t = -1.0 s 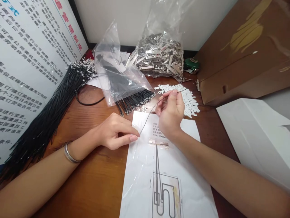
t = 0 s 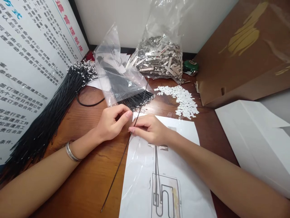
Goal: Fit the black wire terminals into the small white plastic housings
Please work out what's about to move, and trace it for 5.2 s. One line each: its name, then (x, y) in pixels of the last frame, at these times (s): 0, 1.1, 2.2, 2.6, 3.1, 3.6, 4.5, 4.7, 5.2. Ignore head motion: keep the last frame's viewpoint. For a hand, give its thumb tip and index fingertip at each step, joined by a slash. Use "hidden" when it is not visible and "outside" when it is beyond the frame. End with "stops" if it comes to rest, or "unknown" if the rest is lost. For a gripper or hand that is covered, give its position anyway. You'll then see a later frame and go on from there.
black wire with metal terminals: (130, 136) (120, 157) (121, 160) (119, 160) (121, 160) (116, 160) (109, 159) (107, 161) (111, 167)
left hand: (131, 110)/(130, 117) (139, 122)/(133, 130) (138, 120)/(136, 127) (139, 120)/(136, 127) (140, 123)/(133, 129) (140, 123)/(137, 132) (142, 121)/(138, 131) (141, 121)/(139, 132) (141, 123)/(141, 134)
right hand: (129, 128)/(133, 136) (137, 110)/(129, 112) (138, 110)/(136, 112) (138, 108)/(136, 112) (138, 110)/(136, 112) (135, 116)/(136, 116) (136, 117)/(136, 116) (135, 117)/(137, 117) (136, 113)/(139, 117)

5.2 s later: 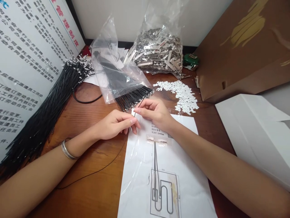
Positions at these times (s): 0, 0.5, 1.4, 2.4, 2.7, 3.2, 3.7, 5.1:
black wire with metal terminals: (109, 165) (128, 156) (110, 159) (111, 160) (109, 161) (112, 161) (112, 161) (108, 165)
pile of small white plastic housings: (182, 96) (182, 96) (182, 96) (182, 96) (182, 96) (182, 96) (182, 96) (179, 86)
left hand: (139, 120)/(139, 132) (138, 126)/(135, 135) (137, 123)/(141, 125) (138, 116)/(134, 127) (137, 115)/(133, 126) (139, 115)/(133, 128) (138, 115)/(136, 124) (136, 117)/(138, 120)
right hand: (133, 110)/(137, 114) (132, 113)/(137, 115) (134, 110)/(139, 113) (132, 109)/(128, 118) (134, 106)/(127, 107) (131, 109)/(123, 108) (137, 100)/(131, 99) (162, 93)/(156, 93)

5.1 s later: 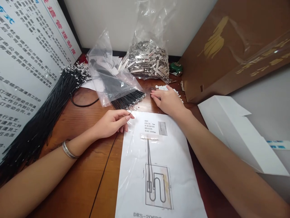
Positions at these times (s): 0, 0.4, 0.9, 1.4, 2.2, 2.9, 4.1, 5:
pile of small white plastic housings: (167, 90) (167, 97) (164, 98) (162, 99) (160, 98) (159, 98) (157, 100) (157, 99)
right hand: (153, 96)/(148, 96) (174, 86)/(167, 86) (175, 82)/(164, 87) (185, 85)/(168, 86) (176, 72)/(156, 83) (176, 71)/(160, 80) (161, 83)/(155, 86) (148, 97)/(144, 94)

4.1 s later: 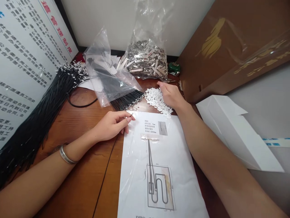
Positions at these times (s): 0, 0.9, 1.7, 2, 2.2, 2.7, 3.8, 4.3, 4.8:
black wire with metal terminals: (108, 163) (105, 168) (106, 167) (105, 168) (106, 167) (108, 165) (105, 161) stops
small white plastic housing: hidden hidden hidden (145, 95) (151, 90) (131, 106) (126, 110) stops
left hand: (131, 119)/(133, 123) (130, 118)/(132, 121) (131, 118)/(132, 122) (131, 119)/(132, 122) (131, 118)/(132, 122) (132, 115)/(132, 121) (129, 109)/(127, 116) stops
right hand: (160, 84)/(154, 87) (147, 98)/(143, 94) (147, 97)/(143, 96) (146, 96)/(146, 98) (151, 91)/(150, 94) (131, 105)/(131, 103) (126, 112)/(126, 111) (128, 111)/(129, 110) (129, 112)/(131, 110)

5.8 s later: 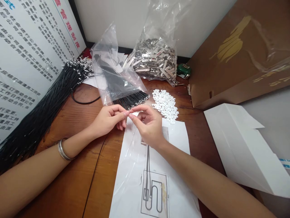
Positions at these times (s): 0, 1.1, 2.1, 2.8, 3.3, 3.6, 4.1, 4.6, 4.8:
black wire with metal terminals: (98, 160) (98, 161) (97, 163) (97, 163) (96, 164) (95, 164) stops
left hand: (134, 112)/(128, 118) (133, 114)/(130, 118) (129, 115)/(129, 118) stops
right hand: (129, 115)/(132, 112) (133, 111)/(136, 111) (132, 113)/(132, 113) (132, 112)/(132, 113) (132, 113)/(132, 114) (132, 114)/(132, 115) (133, 114)/(131, 118) (129, 114)/(127, 112) (128, 115)/(127, 112)

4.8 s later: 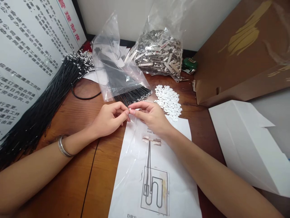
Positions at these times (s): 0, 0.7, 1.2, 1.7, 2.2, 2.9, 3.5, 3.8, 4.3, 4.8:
small white plastic housing: (130, 110) (131, 112) (132, 113) (133, 119) (133, 119) (133, 119) (133, 119) (132, 119) (132, 118) (132, 114)
left hand: (131, 112)/(128, 117) (131, 113)/(129, 118) (131, 115)/(130, 120) (133, 121)/(130, 125) (133, 121)/(130, 125) (133, 121)/(130, 125) (132, 122)/(129, 125) (132, 121)/(128, 125) (132, 120)/(128, 125) (130, 117)/(129, 121)
right hand: (129, 111)/(128, 108) (131, 111)/(129, 110) (131, 113)/(131, 104) (133, 118)/(132, 110) (133, 118)/(131, 110) (133, 118)/(132, 111) (132, 118)/(131, 111) (131, 119)/(132, 110) (130, 118)/(132, 109) (132, 114)/(134, 107)

